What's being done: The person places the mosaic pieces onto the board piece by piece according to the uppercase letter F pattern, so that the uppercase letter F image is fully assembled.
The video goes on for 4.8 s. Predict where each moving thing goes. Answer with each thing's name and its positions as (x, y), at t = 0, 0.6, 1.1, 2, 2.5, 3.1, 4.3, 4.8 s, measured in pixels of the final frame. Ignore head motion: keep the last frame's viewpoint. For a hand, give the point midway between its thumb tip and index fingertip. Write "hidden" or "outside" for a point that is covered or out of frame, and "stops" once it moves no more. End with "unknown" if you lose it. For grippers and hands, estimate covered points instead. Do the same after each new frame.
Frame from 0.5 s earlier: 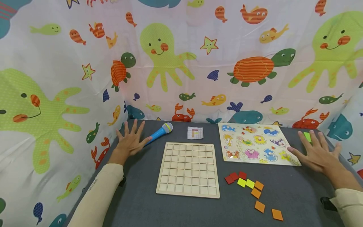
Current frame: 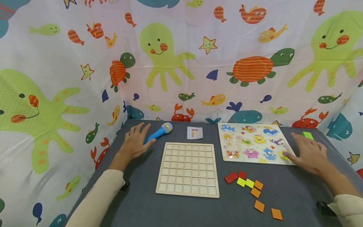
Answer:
red square mosaic tile: (229, 179) (229, 179) (229, 179) (228, 180) (228, 181) (226, 177) (208, 167) (200, 163)
left hand: (154, 132) (168, 141) (168, 149) (167, 150) (168, 150) (166, 153) stops
right hand: (286, 142) (256, 154) (238, 168) (228, 177) (227, 179) (225, 176) (208, 167) (201, 163)

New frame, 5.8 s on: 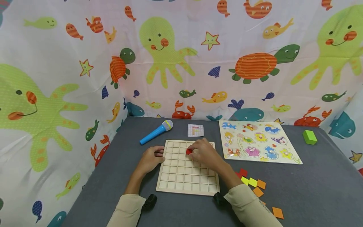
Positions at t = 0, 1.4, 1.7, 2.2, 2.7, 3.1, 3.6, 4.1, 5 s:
right hand: (190, 152) (184, 149) (184, 149) (184, 149) (190, 149) (197, 151) (207, 156) (217, 162) (231, 171)

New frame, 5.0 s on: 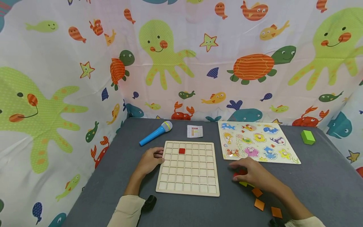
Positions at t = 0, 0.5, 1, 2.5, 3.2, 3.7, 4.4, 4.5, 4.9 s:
red square mosaic tile: (236, 175) (236, 175) (237, 177) (226, 171) (214, 169) (207, 164) (198, 157) (198, 155) (194, 152)
right hand: (230, 171) (234, 174) (235, 176) (225, 170) (214, 168) (207, 163) (199, 155) (198, 154) (195, 152)

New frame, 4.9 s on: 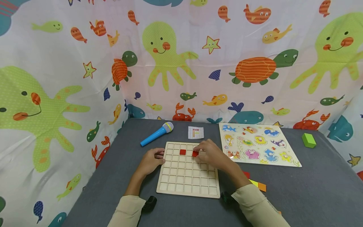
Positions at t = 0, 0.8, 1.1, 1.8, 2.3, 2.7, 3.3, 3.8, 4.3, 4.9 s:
right hand: (196, 153) (192, 152) (191, 151) (191, 151) (190, 151) (194, 151) (207, 152) (218, 156) (232, 163) (241, 166)

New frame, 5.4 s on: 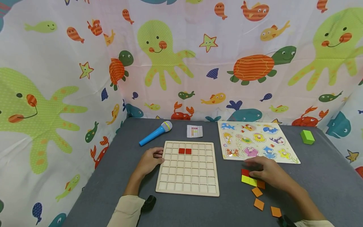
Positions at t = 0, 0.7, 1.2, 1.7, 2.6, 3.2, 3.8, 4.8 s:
red square mosaic tile: (246, 172) (245, 172) (245, 172) (244, 171) (229, 164) (214, 158) (203, 152) (196, 151)
right hand: (245, 167) (244, 170) (245, 172) (243, 171) (228, 163) (214, 157) (204, 151) (198, 150)

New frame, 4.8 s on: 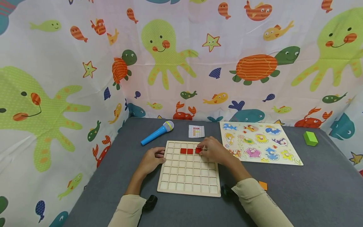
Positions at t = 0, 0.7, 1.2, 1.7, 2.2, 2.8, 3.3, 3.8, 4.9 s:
right hand: (199, 150) (198, 150) (198, 150) (199, 150) (206, 151) (220, 156) (234, 162) (247, 170) (261, 180)

